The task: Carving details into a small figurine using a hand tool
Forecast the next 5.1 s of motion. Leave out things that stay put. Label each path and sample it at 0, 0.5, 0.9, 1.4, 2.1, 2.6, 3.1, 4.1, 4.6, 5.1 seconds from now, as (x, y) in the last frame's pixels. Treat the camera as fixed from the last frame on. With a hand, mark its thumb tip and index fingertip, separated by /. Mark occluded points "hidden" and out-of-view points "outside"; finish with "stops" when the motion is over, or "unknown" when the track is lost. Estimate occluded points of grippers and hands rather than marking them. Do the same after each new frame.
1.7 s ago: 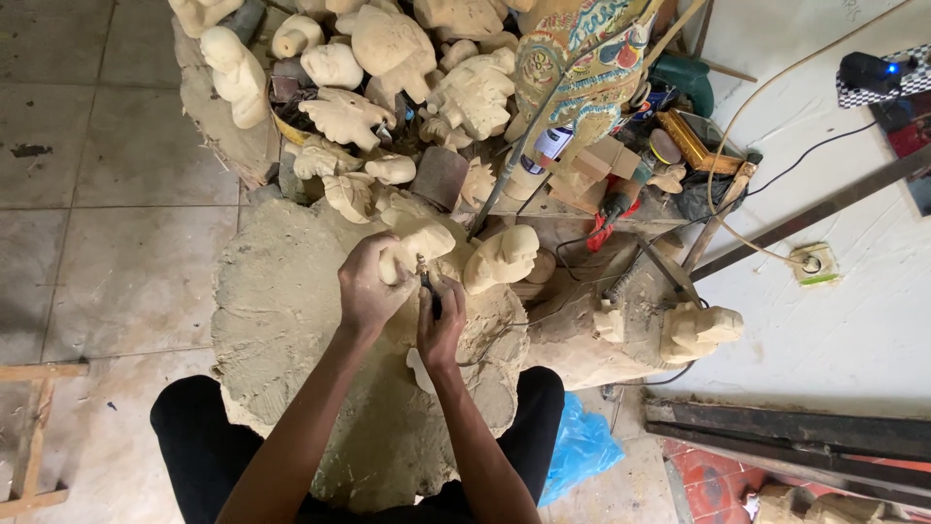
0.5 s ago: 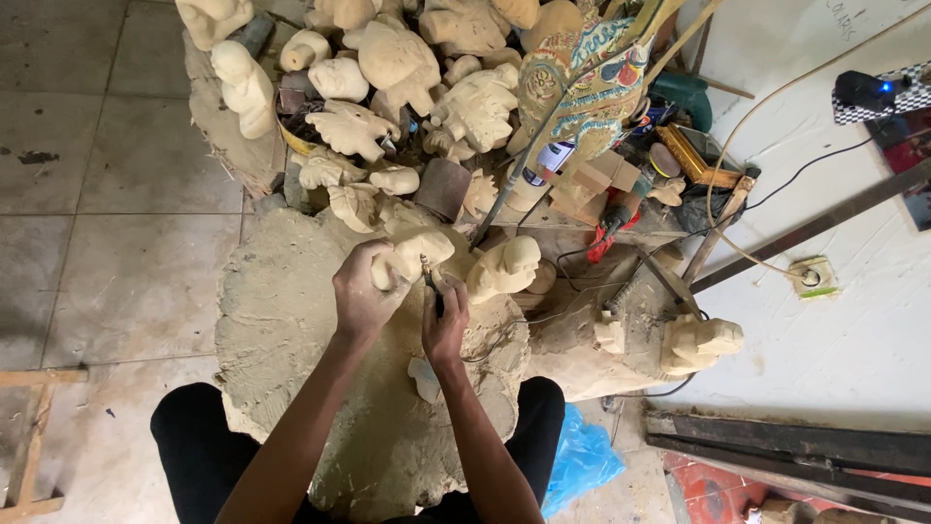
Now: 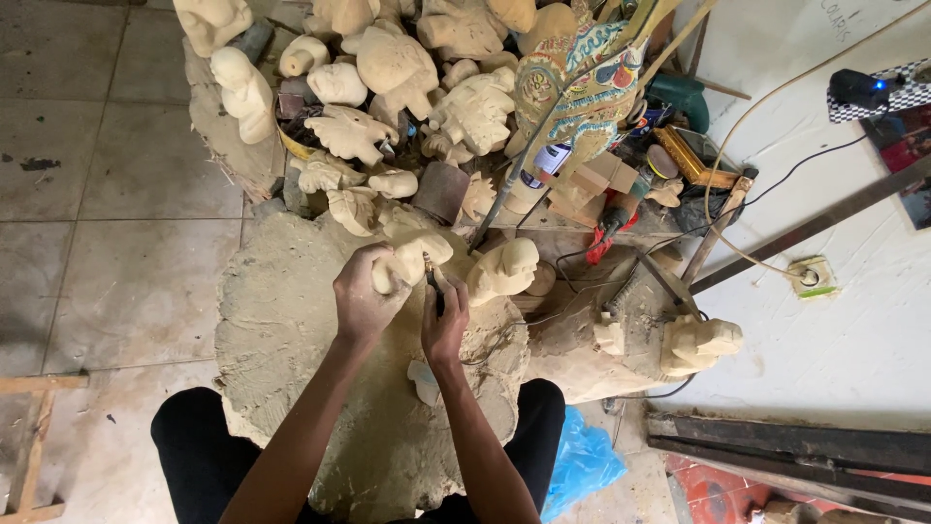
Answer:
pale carved wooden figurine: (412, 259) (413, 259) (412, 259) (411, 258) (405, 253) (407, 254) (409, 255) (403, 254) (390, 259) (399, 255)
black corded rotary carving tool: (435, 290) (436, 288) (449, 287) (449, 286) (438, 288) (434, 287) (433, 291) (458, 298) stops
left hand: (397, 275)/(391, 254) (399, 274)/(392, 254) (398, 273)/(391, 254) (397, 274)/(388, 252) (389, 267)/(382, 245) (396, 266)/(387, 246) (396, 266)/(389, 245) (393, 256)/(372, 223) (373, 245)/(361, 209) (394, 219)/(394, 192)
right hand: (429, 285)/(434, 276) (429, 284)/(435, 275) (442, 282)/(449, 270) (441, 280)/(449, 266) (432, 283)/(436, 271) (428, 283)/(431, 272) (425, 288)/(428, 279) (451, 293)/(459, 277) (445, 289)/(451, 275) (444, 294)/(449, 298)

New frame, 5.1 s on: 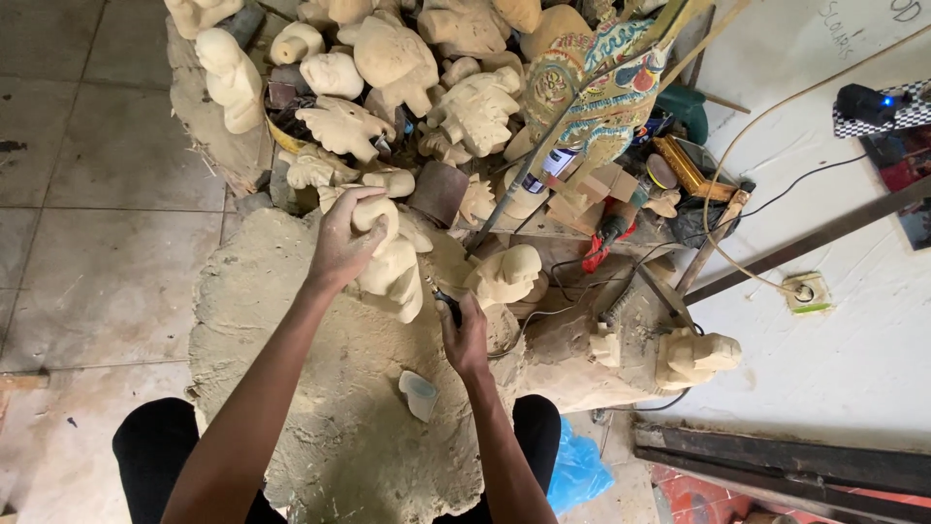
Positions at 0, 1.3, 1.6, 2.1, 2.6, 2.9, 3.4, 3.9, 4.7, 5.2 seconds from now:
left hand: (386, 219)/(387, 191) (400, 222)/(394, 193) (399, 222)/(393, 193) (401, 223)/(395, 194) (402, 222)/(396, 194) (402, 222)/(398, 193) (401, 219)/(395, 192) (400, 217)/(394, 191) (414, 234)/(412, 201) (415, 234)/(410, 201)

